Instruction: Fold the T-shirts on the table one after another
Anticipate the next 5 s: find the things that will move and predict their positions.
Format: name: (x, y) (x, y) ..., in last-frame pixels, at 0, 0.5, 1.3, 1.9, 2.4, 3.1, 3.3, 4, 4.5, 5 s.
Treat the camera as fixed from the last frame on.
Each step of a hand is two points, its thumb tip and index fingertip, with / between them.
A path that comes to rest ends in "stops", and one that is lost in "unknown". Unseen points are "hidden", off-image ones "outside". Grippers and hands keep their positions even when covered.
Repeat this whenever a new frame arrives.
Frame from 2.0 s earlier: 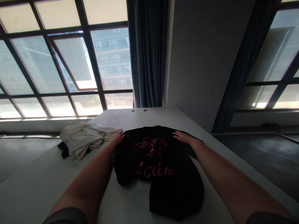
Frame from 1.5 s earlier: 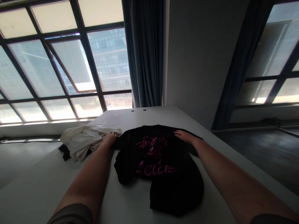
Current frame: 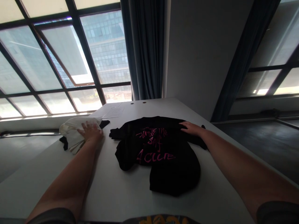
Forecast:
black T-shirt with pink lettering: (157, 148) (157, 147) (156, 148) (156, 148) (155, 142) (162, 173) (162, 169) (158, 164) (159, 165) (158, 163)
left hand: (103, 129)/(95, 123) (117, 130)/(114, 129) (124, 132)/(126, 131) (126, 161)/(124, 154) (116, 145)/(118, 146) (112, 162)/(113, 161) (133, 146)/(133, 145) (141, 125)/(138, 122) (147, 126)/(147, 124) (145, 123)/(144, 121)
right hand: (181, 129)/(179, 124) (196, 130)/(202, 131) unknown

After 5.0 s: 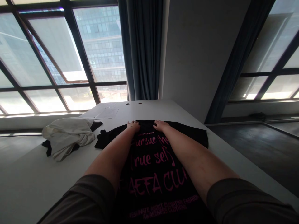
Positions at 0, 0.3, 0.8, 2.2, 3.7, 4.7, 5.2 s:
black T-shirt with pink lettering: (152, 168) (152, 169) (153, 171) (152, 170) (153, 168) (153, 162) (155, 162)
left hand: (140, 125)/(139, 123) (141, 124)/(139, 120) (144, 127)/(141, 122) (134, 128)/(132, 125) (130, 124)/(128, 123) (138, 123)/(136, 122) (140, 122)/(138, 118)
right hand: (153, 126)/(154, 124) (153, 125)/(152, 120) (152, 125)/(153, 121) (155, 125)/(157, 121) (166, 120)/(168, 120) (167, 117)/(168, 117) (177, 128)/(175, 124)

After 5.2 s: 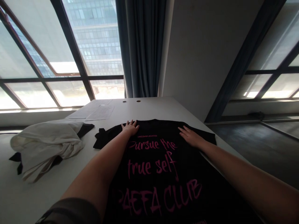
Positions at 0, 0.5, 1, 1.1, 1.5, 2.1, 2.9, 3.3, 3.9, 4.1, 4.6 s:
left hand: (139, 126)/(136, 121) (121, 131)/(122, 127) (113, 140)/(113, 135) (112, 141)/(113, 135) (107, 140)/(103, 137) (93, 142)/(92, 139) (117, 135)/(116, 130) (119, 128)/(116, 124) (118, 123)/(117, 123) (118, 121)/(116, 121) (129, 122)/(129, 122)
right hand: (181, 134)/(178, 128) (203, 133)/(202, 133) (212, 131)/(212, 131) (211, 129)/(211, 128) (192, 136)/(192, 131) (192, 136)/(193, 131) (188, 136)/(185, 131) (192, 131)/(191, 126) (195, 124)/(196, 124) (194, 122)/(196, 123) (188, 123)/(188, 121)

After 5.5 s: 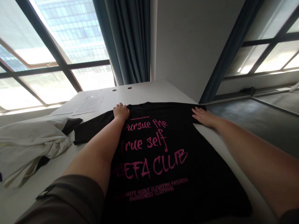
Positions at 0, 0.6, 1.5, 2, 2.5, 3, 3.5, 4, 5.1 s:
black T-shirt with pink lettering: (150, 156) (149, 157) (145, 177) (147, 186) (149, 178) (150, 157) (152, 158) stops
left hand: (128, 108)/(126, 107) (134, 164)/(139, 151) outside/(80, 208) outside (108, 193)/(109, 184) (132, 119)/(129, 114) (137, 108)/(136, 106) (136, 106)/(135, 106) (132, 108)/(127, 107)
right hand: (192, 115)/(190, 110) (184, 117)/(183, 112) (238, 201)/(217, 174) outside/(264, 222) (200, 176)/(192, 164) (152, 116)/(155, 110) (150, 106)/(152, 104) (142, 109)/(144, 104) (164, 110)/(164, 106)

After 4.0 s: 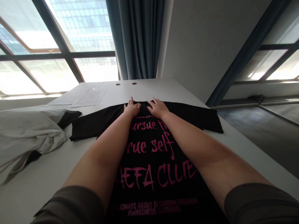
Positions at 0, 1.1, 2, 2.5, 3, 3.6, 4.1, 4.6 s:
left hand: (141, 104)/(140, 104) (136, 106)/(131, 103) stops
right hand: (147, 107)/(149, 102) (171, 111)/(170, 106) (181, 109)/(183, 105) (192, 114)/(192, 109) (193, 113)/(192, 108) (194, 119)/(195, 112) (204, 121)/(200, 115) (212, 125)/(215, 126)

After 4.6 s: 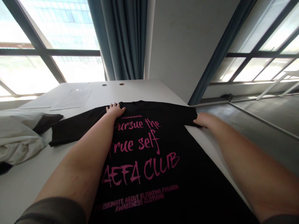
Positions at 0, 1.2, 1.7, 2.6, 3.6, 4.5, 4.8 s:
right hand: (191, 121)/(194, 122) (177, 118)/(177, 113) (176, 118)/(174, 112) (181, 119)/(177, 117) (190, 120)/(193, 120) (189, 116)/(195, 119) (193, 118)/(197, 117)

